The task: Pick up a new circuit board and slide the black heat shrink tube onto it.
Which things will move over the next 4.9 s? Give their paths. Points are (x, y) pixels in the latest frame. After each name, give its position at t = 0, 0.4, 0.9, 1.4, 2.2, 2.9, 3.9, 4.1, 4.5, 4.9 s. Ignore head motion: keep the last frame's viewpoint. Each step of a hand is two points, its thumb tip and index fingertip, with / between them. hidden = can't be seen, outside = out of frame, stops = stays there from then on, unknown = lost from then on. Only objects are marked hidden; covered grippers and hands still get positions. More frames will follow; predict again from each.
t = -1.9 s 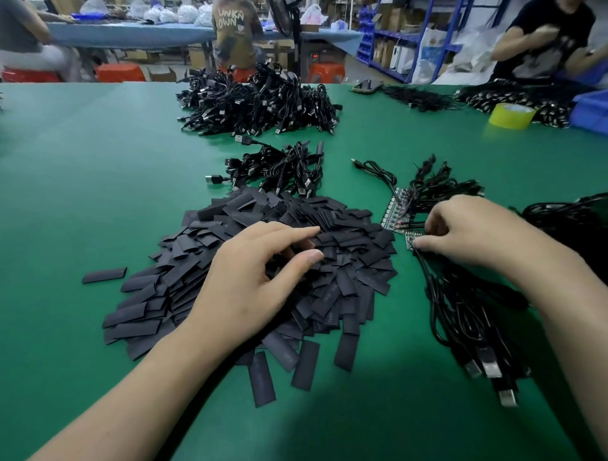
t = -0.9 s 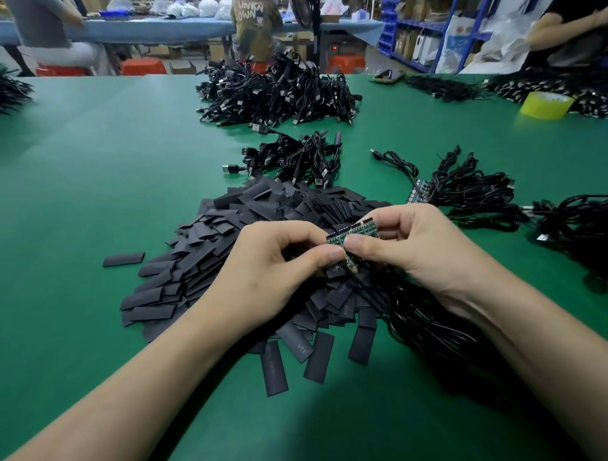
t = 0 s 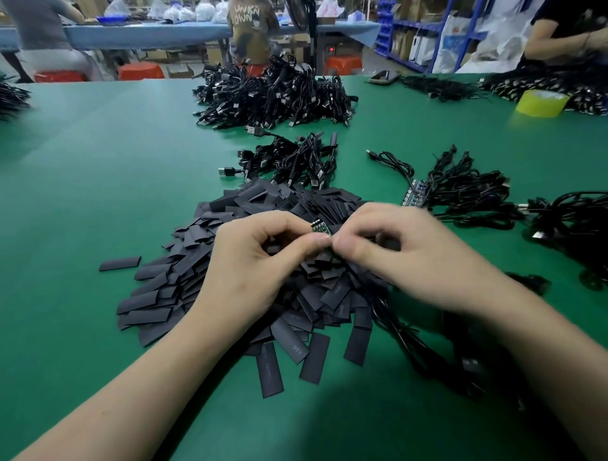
small green circuit board with black USB cable: (321, 229) (354, 204) (346, 217) (350, 213) (340, 230) (336, 260) (335, 245) (335, 242) (332, 245) (329, 233)
black heat shrink tube: hidden hidden (326, 242) (328, 242) (312, 233) (321, 260) (315, 245) (314, 241) (317, 244) (315, 235)
left hand: (330, 238)/(325, 246) (333, 265)/(332, 241) (320, 233)/(322, 236) (327, 247)/(321, 232) (317, 237)/(318, 222) (330, 266)/(329, 247) (325, 250)/(326, 237) (326, 245)/(326, 233) (330, 249)/(333, 236) (325, 242)/(326, 225)
right hand: (332, 243)/(333, 255) (358, 216)/(364, 239) (340, 242)/(337, 244) (342, 227)/(354, 259) (347, 227)/(371, 263) (340, 251)/(370, 277) (346, 243)/(346, 245) (345, 244)/(345, 241) (342, 249)/(342, 244) (346, 243)/(346, 238)

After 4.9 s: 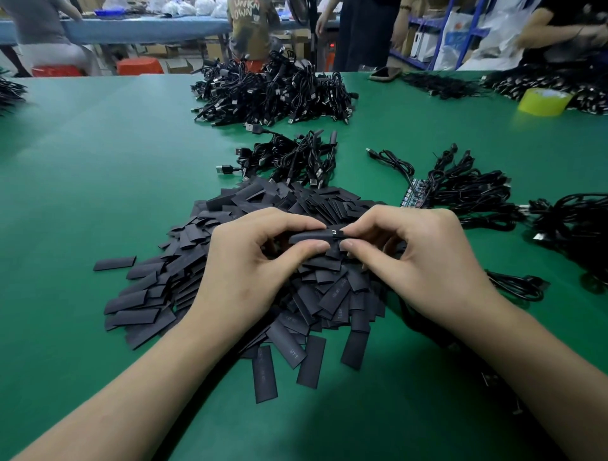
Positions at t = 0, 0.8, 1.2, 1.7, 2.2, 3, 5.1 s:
small green circuit board with black USB cable: (327, 234) (328, 226) (332, 224) (334, 221) (331, 234) (334, 252) (325, 100)
black heat shrink tube: (313, 236) (322, 224) (328, 223) (326, 221) (326, 235) (326, 253) (322, 98)
left hand: (322, 243)/(324, 226) (306, 230)/(301, 212) (308, 230)/(306, 211) (313, 229)/(308, 212) (326, 242)/(322, 221) (336, 260)/(334, 247) (327, 242)/(327, 223)
right hand: (344, 245)/(344, 239) (347, 238)/(348, 235) (352, 233)/(354, 233) (351, 229)/(353, 224) (351, 231)/(348, 226) (344, 249)/(338, 243) (332, 114)/(338, 117)

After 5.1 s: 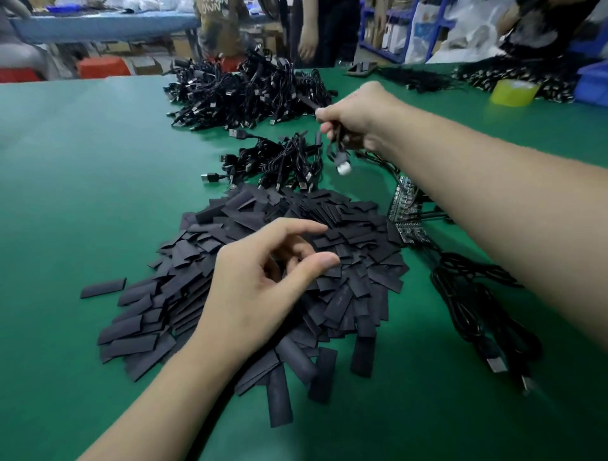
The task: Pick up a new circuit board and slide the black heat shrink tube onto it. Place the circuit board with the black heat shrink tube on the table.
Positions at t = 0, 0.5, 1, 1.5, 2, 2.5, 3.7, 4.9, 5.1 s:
small green circuit board with black USB cable: (311, 104) (297, 144) hidden hidden hidden hidden hidden hidden hidden
small green circuit board with black USB cable: (405, 234) (405, 234) (411, 238) (416, 245) (359, 277) (359, 284) (350, 267) (355, 253) (351, 256)
strip of green circuit boards with black cables: (415, 233) (415, 233) (417, 235) (424, 230) (367, 264) (364, 268) (494, 169) (442, 225) (442, 225)
black heat shrink tube: (308, 102) (297, 141) hidden hidden hidden hidden hidden hidden hidden
left hand: (331, 254)/(327, 233) (336, 257)/(333, 241) (339, 264)/(338, 247) (338, 260)/(337, 248) (342, 270)/(331, 273) (341, 273)/(340, 282) (330, 254)/(332, 262) (326, 262)/(322, 263) (318, 248)/(322, 251)
right hand: (319, 117)/(325, 119) (304, 120)/(311, 133) (402, 237)/(400, 219) (395, 233)/(395, 211) (347, 260)/(346, 259) (347, 261)/(348, 264) (495, 142)/(481, 153) (335, 257)/(353, 262) (331, 260)/(341, 268)

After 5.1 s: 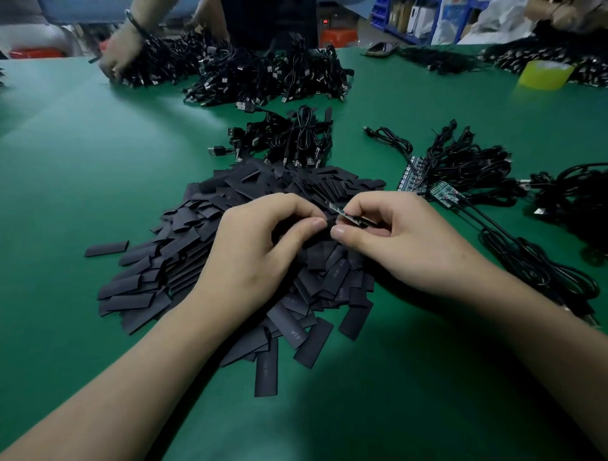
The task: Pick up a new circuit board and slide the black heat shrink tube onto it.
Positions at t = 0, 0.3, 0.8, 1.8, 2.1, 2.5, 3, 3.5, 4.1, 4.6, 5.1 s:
small green circuit board with black USB cable: (342, 213) (353, 206) (342, 217) (341, 231) (342, 235) (344, 235) (339, 222) (334, 222) (330, 222) (324, 218) (325, 216)
black heat shrink tube: (323, 226) (324, 225) (315, 218) (322, 231) (321, 235) (323, 236) (314, 224) (314, 221) (312, 222) (311, 218) (312, 216)
left hand: (317, 218)/(321, 220) (332, 235)/(324, 210) (315, 225)/(311, 206) (319, 240)/(321, 217) (327, 242)/(328, 220) (327, 245)/(328, 222) (321, 230)/(320, 213) (324, 227)/(327, 211) (324, 226)/(325, 210) (319, 222)/(319, 204) (319, 219)/(319, 201)
right hand: (330, 231)/(340, 239) (335, 220)/(344, 236) (345, 218)/(364, 243) (347, 229)/(367, 254) (345, 232)/(366, 256) (349, 233)/(368, 260) (351, 226)/(351, 219) (347, 224)/(346, 221) (343, 228)/(342, 218) (340, 225)/(342, 224) (340, 224)/(342, 224)

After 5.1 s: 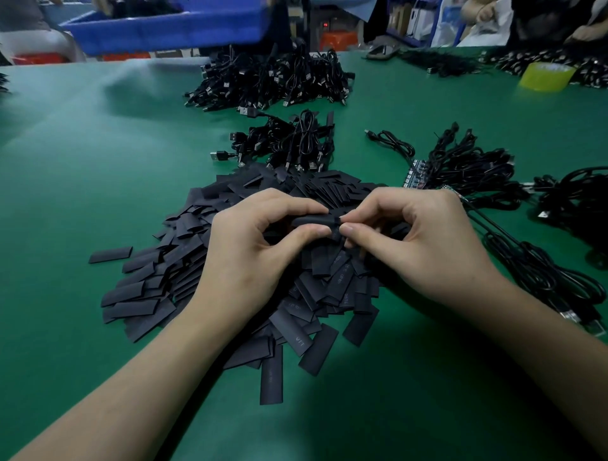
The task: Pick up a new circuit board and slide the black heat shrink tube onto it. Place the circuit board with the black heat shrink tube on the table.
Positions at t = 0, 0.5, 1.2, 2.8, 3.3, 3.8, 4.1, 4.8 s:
small green circuit board with black USB cable: (329, 221) (329, 222) (328, 229) hidden (296, 125) hidden hidden hidden
small green circuit board with black USB cable: hidden hidden hidden hidden hidden (441, 199) (434, 205) (316, 216)
strip of green circuit boards with black cables: (452, 190) (452, 190) (452, 190) (452, 190) (453, 192) (453, 193) (442, 200) (320, 204)
black heat shrink tube: (315, 221) (316, 222) (320, 229) hidden (295, 122) hidden hidden hidden
left hand: (323, 225)/(322, 206) (324, 229)/(324, 209) (329, 233)/(325, 213) (322, 222)/(320, 207) (324, 224)/(322, 211) (325, 226)/(324, 213) (324, 226)/(323, 213) (335, 229)/(322, 246)

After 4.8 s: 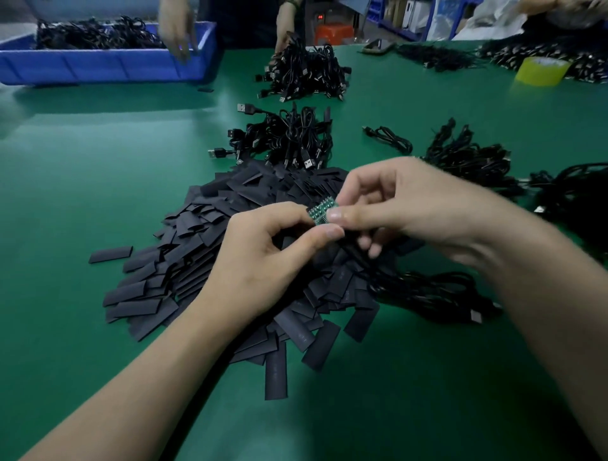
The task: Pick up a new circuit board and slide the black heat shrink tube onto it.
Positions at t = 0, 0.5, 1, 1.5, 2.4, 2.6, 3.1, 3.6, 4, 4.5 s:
small green circuit board with black USB cable: (317, 214) (316, 215) (325, 222) (322, 217) (341, 181) (347, 173) (330, 190) (337, 197) (334, 204) (335, 210)
strip of green circuit boards with black cables: (327, 206) (328, 213) (348, 225) (433, 169) hidden hidden hidden hidden hidden hidden
black heat shrink tube: hidden hidden hidden hidden hidden (318, 241) (321, 219) (304, 212) stops
left hand: (336, 227)/(323, 244) (330, 222)/(322, 247) (336, 228)/(332, 252) (333, 224)/(330, 222) (323, 251)/(313, 254) (309, 236)/(306, 244) (311, 212)/(320, 208) (311, 222)/(307, 202) (310, 219)/(307, 205) (314, 223)/(308, 204)
right hand: (331, 225)/(339, 223) (321, 215)/(327, 220) (345, 216)/(341, 227) (428, 162)/(439, 169) (357, 177)/(355, 208) (364, 172)/(364, 202) (325, 208)/(332, 226) (345, 189)/(362, 227) (344, 195)/(365, 232) (342, 199)/(366, 237)

